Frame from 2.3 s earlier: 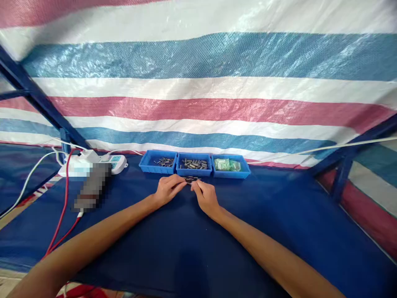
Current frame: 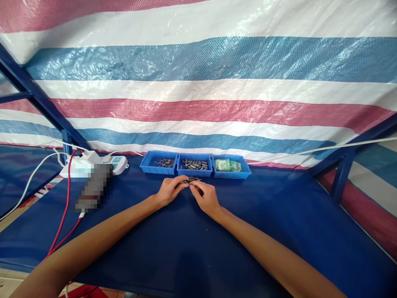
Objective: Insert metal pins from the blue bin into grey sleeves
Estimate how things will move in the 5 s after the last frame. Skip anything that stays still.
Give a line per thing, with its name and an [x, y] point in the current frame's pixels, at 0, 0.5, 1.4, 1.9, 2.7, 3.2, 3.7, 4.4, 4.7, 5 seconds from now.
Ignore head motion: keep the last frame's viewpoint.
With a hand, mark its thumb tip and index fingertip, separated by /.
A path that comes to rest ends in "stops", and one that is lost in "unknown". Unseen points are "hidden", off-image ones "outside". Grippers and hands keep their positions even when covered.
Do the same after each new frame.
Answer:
right hand: [192, 186]/[188, 186] [193, 185]/[191, 189] [189, 189]/[187, 194] [188, 190]/[187, 196] [195, 187]/[192, 185] [194, 187]/[192, 189] [195, 186]/[194, 187] [196, 183]/[194, 185] [196, 183]/[191, 181] [195, 184]/[190, 178]

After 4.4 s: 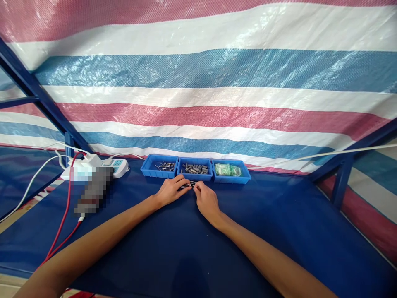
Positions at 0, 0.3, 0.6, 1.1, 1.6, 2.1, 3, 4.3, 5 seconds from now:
right hand: [197, 187]/[194, 189] [196, 187]/[191, 185] [196, 188]/[191, 182] [198, 189]/[194, 176] [199, 188]/[195, 177] [196, 186]/[192, 185] [198, 185]/[195, 186] [195, 188]/[191, 183] [199, 187]/[196, 177]

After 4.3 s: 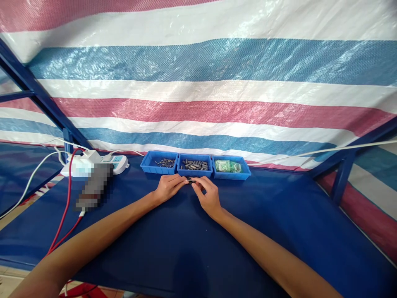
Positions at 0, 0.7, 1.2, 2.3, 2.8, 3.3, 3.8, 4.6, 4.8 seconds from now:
right hand: [195, 184]/[190, 180] [199, 183]/[195, 173] [198, 187]/[197, 170] stops

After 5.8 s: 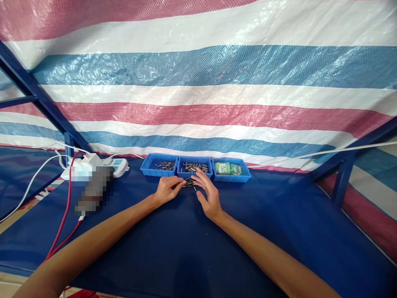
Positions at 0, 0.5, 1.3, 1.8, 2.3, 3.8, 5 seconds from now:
right hand: [197, 191]/[197, 173] [197, 191]/[196, 174] [196, 192]/[194, 174] [194, 192]/[193, 174] [194, 192]/[192, 174] [194, 192]/[190, 176] [196, 187]/[189, 179]

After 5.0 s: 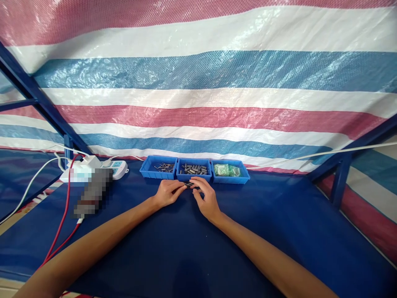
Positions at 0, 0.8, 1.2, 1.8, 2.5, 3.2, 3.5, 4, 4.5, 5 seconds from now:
left hand: [185, 187]/[185, 187] [185, 190]/[187, 189] [186, 189]/[187, 187] [185, 190]/[188, 186] [180, 183]/[184, 183] [168, 159]/[171, 156] [178, 169]/[179, 169] [182, 189]/[181, 190] [182, 189]/[181, 190] [185, 189]/[185, 190]
right hand: [195, 189]/[189, 181] [195, 188]/[190, 192] stops

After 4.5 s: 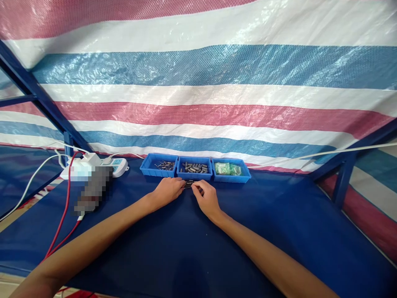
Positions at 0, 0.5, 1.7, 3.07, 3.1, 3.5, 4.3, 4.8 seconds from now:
left hand: [183, 188]/[181, 188] [185, 188]/[185, 188] [186, 186]/[190, 184] [185, 181]/[188, 178] [186, 182]/[189, 180] [188, 185]/[191, 180] [188, 187]/[188, 186] [186, 187]/[188, 185]

